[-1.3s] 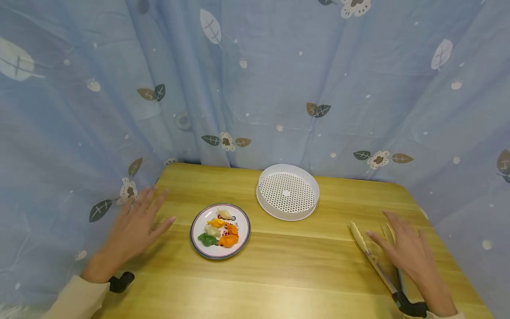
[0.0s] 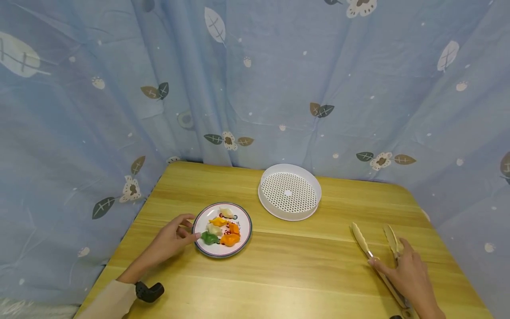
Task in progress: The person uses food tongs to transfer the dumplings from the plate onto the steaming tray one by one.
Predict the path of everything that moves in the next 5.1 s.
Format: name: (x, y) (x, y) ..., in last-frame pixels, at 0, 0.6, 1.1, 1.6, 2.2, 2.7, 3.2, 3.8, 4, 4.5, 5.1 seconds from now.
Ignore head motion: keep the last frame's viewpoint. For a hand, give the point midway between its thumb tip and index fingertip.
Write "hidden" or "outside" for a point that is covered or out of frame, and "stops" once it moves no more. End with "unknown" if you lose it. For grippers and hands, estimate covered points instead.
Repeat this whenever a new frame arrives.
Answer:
metal food tongs with cream tips: (382, 261) (384, 260) (384, 255) (375, 239) (358, 230) (338, 228) (322, 228) (294, 231) (285, 235) (277, 240) (269, 240)
right hand: (386, 248) (382, 272) (384, 264) (371, 249) (354, 239) (337, 240) (321, 239) (296, 242) (286, 243) (276, 245) (269, 243)

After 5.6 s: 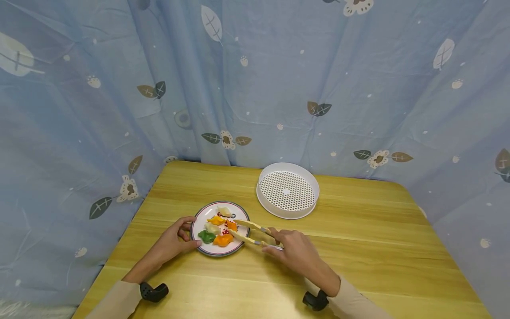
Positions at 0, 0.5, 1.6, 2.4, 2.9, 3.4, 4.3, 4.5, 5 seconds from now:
metal food tongs with cream tips: (262, 237) (260, 236) (278, 220) (304, 201) (309, 195) (309, 189) (308, 186) (309, 186) (307, 192)
orange dumpling: (232, 226) (232, 225) (250, 203) (279, 178) (287, 177) (290, 174) (291, 174) (292, 175) (290, 178)
right hand: (263, 241) (262, 241) (280, 226) (304, 204) (311, 199) (310, 193) (310, 195) (310, 194) (306, 195)

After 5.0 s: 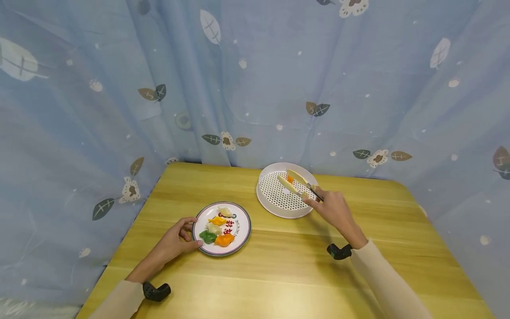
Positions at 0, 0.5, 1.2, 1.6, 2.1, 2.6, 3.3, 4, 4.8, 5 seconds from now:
metal food tongs with cream tips: (307, 191) (292, 202) (275, 224) (268, 234) (263, 241) (259, 244) (260, 244) (273, 228) (294, 207) (299, 203)
orange dumpling: (225, 240) (225, 240) (225, 240) (225, 240) (225, 240) (225, 240) (227, 238) (241, 215) (267, 189) (274, 183)
right hand: (306, 194) (290, 205) (273, 231) (269, 243) (265, 249) (261, 251) (265, 252) (275, 233) (297, 210) (301, 205)

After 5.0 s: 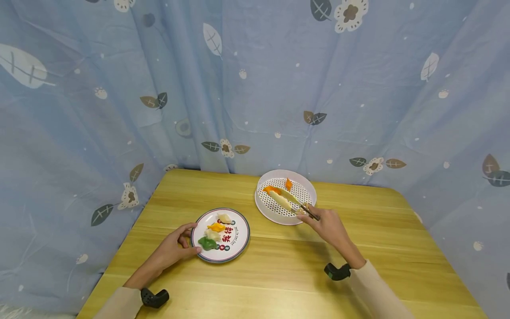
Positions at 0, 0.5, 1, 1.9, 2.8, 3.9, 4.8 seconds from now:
metal food tongs with cream tips: (297, 209) (300, 199) (297, 194) (296, 195) (290, 197) (263, 220) (252, 226)
orange dumpling: (273, 190) (279, 183) stops
right hand: (299, 211) (301, 201) (298, 197) (296, 199) (289, 200) (263, 230) (253, 231)

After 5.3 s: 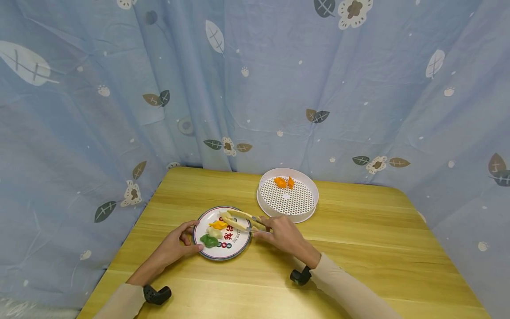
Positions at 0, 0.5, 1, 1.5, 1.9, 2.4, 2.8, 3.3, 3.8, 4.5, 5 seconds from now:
metal food tongs with cream tips: (253, 224) (258, 220) (269, 213) (285, 205) (293, 203) (295, 197) (292, 196) (293, 198) (294, 196) (280, 208) (265, 223)
white dumpling: (227, 215) (231, 208) (241, 197) (260, 186) (269, 187) (277, 182) (273, 184) (274, 187) stops
right hand: (253, 230) (260, 229) (269, 218) (285, 207) (294, 206) (296, 200) (293, 199) (293, 202) (293, 200) (279, 213) (268, 233)

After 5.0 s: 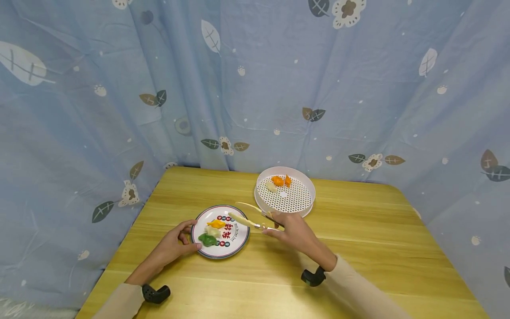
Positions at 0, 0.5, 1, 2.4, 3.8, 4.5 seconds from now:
metal food tongs with cream tips: (263, 221) (255, 229) (249, 230) (258, 220) (290, 206) (290, 204)
yellow dumpling: (216, 224) (216, 224) (216, 224) (227, 207) (266, 189) (269, 191)
right hand: (266, 231) (256, 235) (249, 234) (261, 231) (292, 208) (292, 212)

